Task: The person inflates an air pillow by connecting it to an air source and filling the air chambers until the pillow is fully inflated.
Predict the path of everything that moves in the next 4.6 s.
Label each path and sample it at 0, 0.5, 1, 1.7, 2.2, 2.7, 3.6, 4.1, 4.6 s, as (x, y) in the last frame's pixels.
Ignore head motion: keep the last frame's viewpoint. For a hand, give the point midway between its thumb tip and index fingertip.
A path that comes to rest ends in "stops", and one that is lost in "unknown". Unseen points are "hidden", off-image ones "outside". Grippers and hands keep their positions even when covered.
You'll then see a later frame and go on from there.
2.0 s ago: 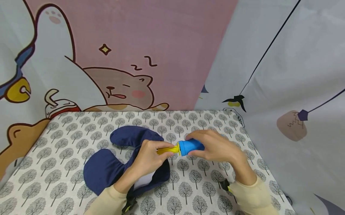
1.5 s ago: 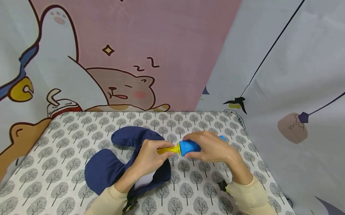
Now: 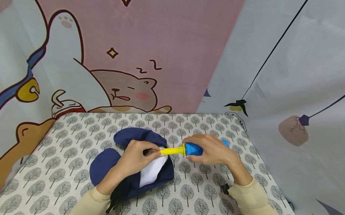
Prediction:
blue hand air pump with yellow nozzle: (195, 149) (195, 152) (195, 154) (194, 152) (195, 152) (195, 152) (195, 154) (202, 150) (212, 146)
left hand: (165, 154) (165, 155) (165, 156) (162, 156) (161, 155) (159, 155) stops
right hand: (188, 151) (186, 154) (184, 157) (186, 155) (185, 155) (186, 155) (186, 156) (195, 151) (204, 144)

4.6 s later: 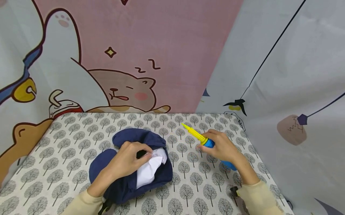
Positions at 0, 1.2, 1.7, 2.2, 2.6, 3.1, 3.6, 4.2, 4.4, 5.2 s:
blue hand air pump with yellow nozzle: (211, 146) (217, 143) (220, 142) (224, 139) stops
right hand: (203, 144) (211, 137) (208, 133) (187, 138) (173, 142) (162, 152) (162, 153) stops

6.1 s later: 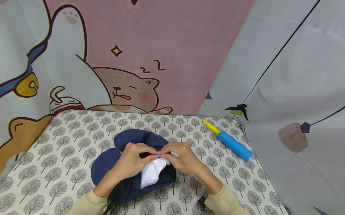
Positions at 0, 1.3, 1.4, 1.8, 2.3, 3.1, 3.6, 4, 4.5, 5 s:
left hand: (162, 156) (165, 160) (165, 160) (165, 161) (167, 163) (162, 162) (158, 165) (158, 165) (160, 166) (170, 175)
right hand: (163, 157) (165, 160) (165, 160) (165, 160) (168, 159) (175, 155) (174, 152) (174, 156) (177, 147) (178, 148)

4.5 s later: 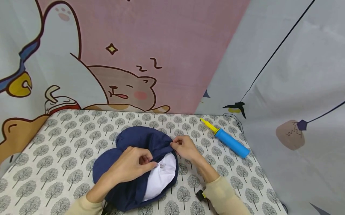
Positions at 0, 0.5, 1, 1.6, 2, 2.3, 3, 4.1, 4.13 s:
navy U-shaped inflatable neck pillow: (136, 170) (137, 168) (137, 168) (138, 170) (139, 170) (140, 171) (142, 171) (143, 168) (143, 168)
left hand: (158, 165) (168, 174) (173, 180) (167, 164) (169, 152) (170, 146) (175, 138) stops
right hand: (175, 146) (176, 147) (176, 148) (176, 148) (178, 151) (178, 154) (180, 148) (181, 143) (181, 144)

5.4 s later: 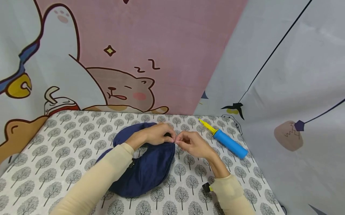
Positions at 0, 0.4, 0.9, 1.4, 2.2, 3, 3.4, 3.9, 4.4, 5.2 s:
navy U-shaped inflatable neck pillow: (143, 163) (143, 158) (145, 154) (145, 154) (146, 149) (154, 150) (154, 150) (153, 150) (152, 150) (148, 152)
left hand: (178, 143) (174, 133) (174, 129) (179, 138) (176, 127) (163, 124) (154, 125) (142, 126) (135, 126) (119, 139)
right hand: (180, 144) (179, 148) (179, 146) (181, 142) (174, 152) (188, 143) (188, 142) (182, 141) (181, 142) (179, 141)

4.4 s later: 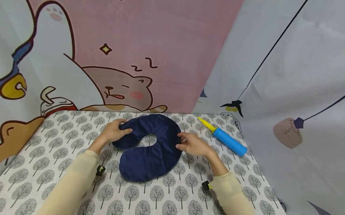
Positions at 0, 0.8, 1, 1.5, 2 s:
navy U-shaped inflatable neck pillow: (151, 149) (147, 151) (145, 153) (143, 153) (141, 152)
left hand: (133, 125) (118, 139) (114, 142) (118, 132) (114, 138)
right hand: (180, 141) (177, 140) (179, 141) (177, 148) (178, 140)

